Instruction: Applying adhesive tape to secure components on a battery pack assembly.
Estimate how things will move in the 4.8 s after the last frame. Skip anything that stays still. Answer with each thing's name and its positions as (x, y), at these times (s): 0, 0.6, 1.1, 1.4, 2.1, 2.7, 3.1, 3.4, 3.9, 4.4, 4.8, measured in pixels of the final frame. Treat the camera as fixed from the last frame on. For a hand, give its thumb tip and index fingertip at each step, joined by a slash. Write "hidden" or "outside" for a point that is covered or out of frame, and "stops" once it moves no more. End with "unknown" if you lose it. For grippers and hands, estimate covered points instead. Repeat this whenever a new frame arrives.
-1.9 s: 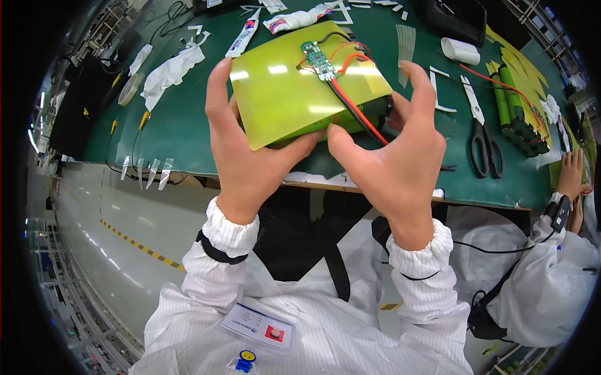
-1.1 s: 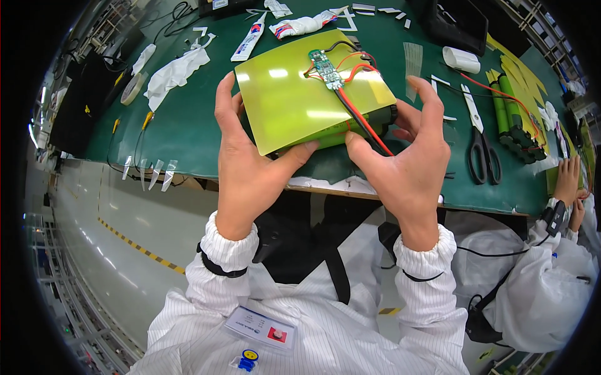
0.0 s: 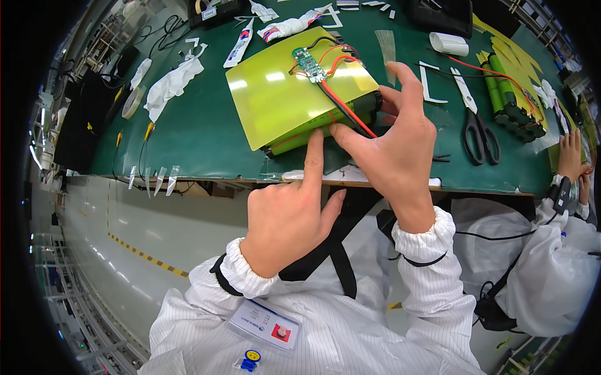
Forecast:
green battery pack with yellow cover and circuit board: (302, 91) (301, 92) (321, 85) (311, 95) (317, 98) (309, 93) (305, 93) (304, 92) (304, 94) stops
translucent filament tape strip: (386, 51) (387, 50) (386, 49) (362, 164) (320, 134) (322, 135) (319, 127) (320, 125) stops
left hand: (334, 197)/(311, 130) (285, 156)/(289, 80) (315, 106)/(371, 27) (316, 103)/(345, 21) (273, 129)/(288, 28) (274, 176)/(312, 130) (285, 171)/(306, 124) (300, 137)/(317, 79) (292, 132)/(270, 63) (311, 125)/(232, 77) (309, 131)/(231, 84)
right hand: (337, 125)/(386, 66) (338, 125)/(391, 64) (337, 123)/(395, 65) (362, 206)/(378, 180) (325, 168)/(323, 152) (322, 169)/(319, 149) (331, 154)/(326, 151) (332, 141)/(333, 140) (335, 137)/(339, 133) (337, 134)/(343, 144) (334, 130)/(340, 131)

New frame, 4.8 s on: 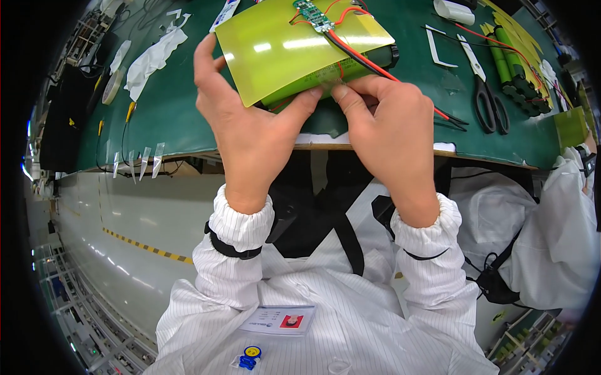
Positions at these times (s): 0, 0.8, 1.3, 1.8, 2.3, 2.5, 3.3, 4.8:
left hand: (313, 90)/(221, 41) (314, 94)/(245, 41) (329, 89)/(237, 45) (324, 89)/(226, 44) (322, 94)/(226, 45) (318, 100)/(231, 43) (307, 101)/(228, 47) (290, 94)/(216, 54)
right hand: (343, 89)/(347, 90) (339, 97)/(358, 112) (338, 105)/(359, 117) (348, 88)/(364, 91) (347, 94)/(367, 94) (345, 96)/(368, 95) (340, 100)/(362, 99) (345, 129)/(325, 66)

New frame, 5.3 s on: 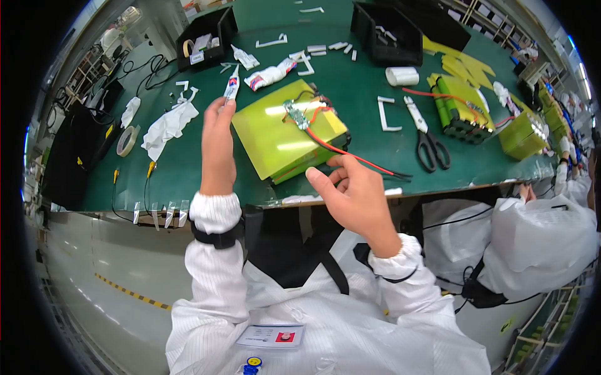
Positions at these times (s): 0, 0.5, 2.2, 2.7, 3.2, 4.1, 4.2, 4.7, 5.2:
green battery pack with yellow cover and circuit board: (289, 133) (309, 151) (319, 159) (323, 150) stops
left hand: (228, 106)/(227, 100) (263, 170)/(262, 151) (289, 218)/(279, 109) (296, 205)/(269, 106) (297, 210)/(288, 112) (290, 229)/(286, 111) (293, 223)/(286, 105) (295, 197)/(287, 106) (299, 193)/(289, 106)
right hand: (321, 172)/(334, 167) (349, 146)/(359, 149) (358, 225)/(363, 123) (371, 202)/(357, 104) (373, 208)/(362, 110) (377, 214)/(357, 111) (378, 212)/(358, 105) (369, 200)/(361, 106) (358, 204)/(365, 142)

